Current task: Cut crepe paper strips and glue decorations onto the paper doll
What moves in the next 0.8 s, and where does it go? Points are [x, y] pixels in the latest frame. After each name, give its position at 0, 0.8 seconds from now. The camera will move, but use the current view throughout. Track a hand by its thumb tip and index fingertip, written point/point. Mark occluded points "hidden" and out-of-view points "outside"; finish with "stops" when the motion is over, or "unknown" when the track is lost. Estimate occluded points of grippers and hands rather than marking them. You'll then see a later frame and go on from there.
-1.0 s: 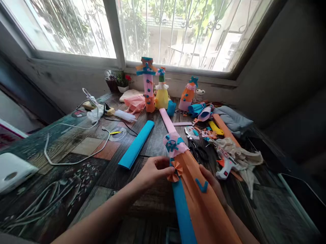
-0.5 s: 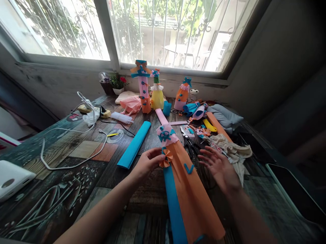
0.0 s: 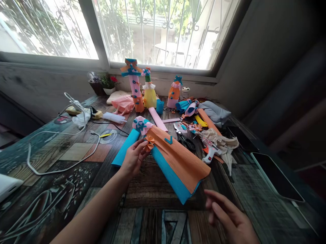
right hand: [213, 201]/[206, 193] [204, 189]/[198, 178]

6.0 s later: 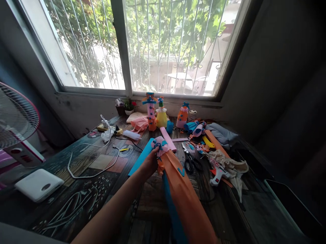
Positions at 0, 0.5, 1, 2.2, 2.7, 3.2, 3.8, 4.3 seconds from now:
orange and blue paper doll dress: [181, 190] [170, 160] [171, 170] stops
left hand: [161, 147]/[166, 149] [164, 123]/[168, 126] [171, 137]/[170, 141] unknown

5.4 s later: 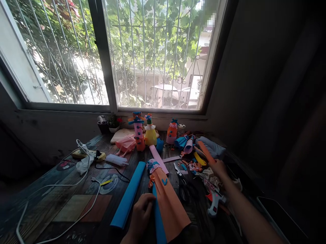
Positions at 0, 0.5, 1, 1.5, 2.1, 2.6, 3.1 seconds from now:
orange crepe paper roll: [208, 157] [215, 138] [209, 159] [209, 160] [209, 160] [209, 160] [214, 156]
thin orange paper strip: hidden [234, 134] [226, 151] [223, 143] [177, 165] [179, 160] [179, 160]
right hand: [211, 158]/[212, 156] [213, 143]/[212, 142] [210, 153]/[210, 152] [204, 154]/[203, 155] [178, 153]/[179, 151] [191, 154]/[192, 153] [212, 157]/[214, 154]

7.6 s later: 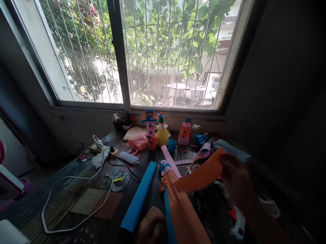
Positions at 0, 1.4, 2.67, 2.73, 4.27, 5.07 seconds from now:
wide folded orange crepe strip: [201, 175] [179, 228] [173, 232] [174, 229] [202, 206] [189, 217]
right hand: [220, 158]/[221, 156] outside [206, 241]/[209, 242] [207, 238]/[210, 239] [223, 215]/[222, 215] [217, 223]/[217, 222]

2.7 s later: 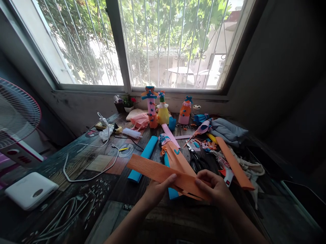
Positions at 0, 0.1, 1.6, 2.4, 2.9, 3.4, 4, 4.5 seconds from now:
wide folded orange crepe strip: [169, 177] [170, 175] [194, 161] [183, 168] [189, 165] [183, 144] [170, 135] [169, 132]
black-handled scissors: [195, 158] [195, 158] [195, 158] [195, 158] [195, 158] [197, 157] [208, 150] [204, 158]
right hand: [195, 181]/[197, 183] [196, 179]/[199, 181] [211, 165]/[210, 166] [205, 170]/[206, 171] [220, 147]/[210, 154] [195, 166]/[199, 165] [210, 160]/[206, 160] [218, 185]/[207, 176]

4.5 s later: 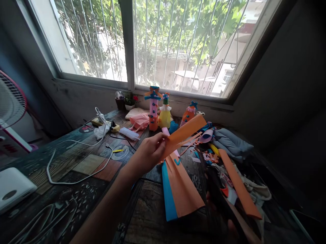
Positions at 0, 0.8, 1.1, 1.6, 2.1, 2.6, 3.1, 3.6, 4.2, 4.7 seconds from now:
wide folded orange crepe strip: [172, 142] [194, 158] [192, 161] [195, 163] [196, 163] [196, 163] [195, 163] [196, 162] [196, 162] [201, 160]
black-handled scissors: [213, 182] [208, 185] [206, 187] [205, 186] [205, 186] [204, 186] stops
left hand: [166, 141]/[171, 141] [183, 161]/[192, 150] [186, 165]/[194, 150] [187, 166]/[197, 155] [187, 166]/[197, 155] [185, 166]/[192, 145] [185, 166]/[195, 147] [185, 166]/[195, 148] [184, 166]/[195, 151] [185, 165]/[192, 157]

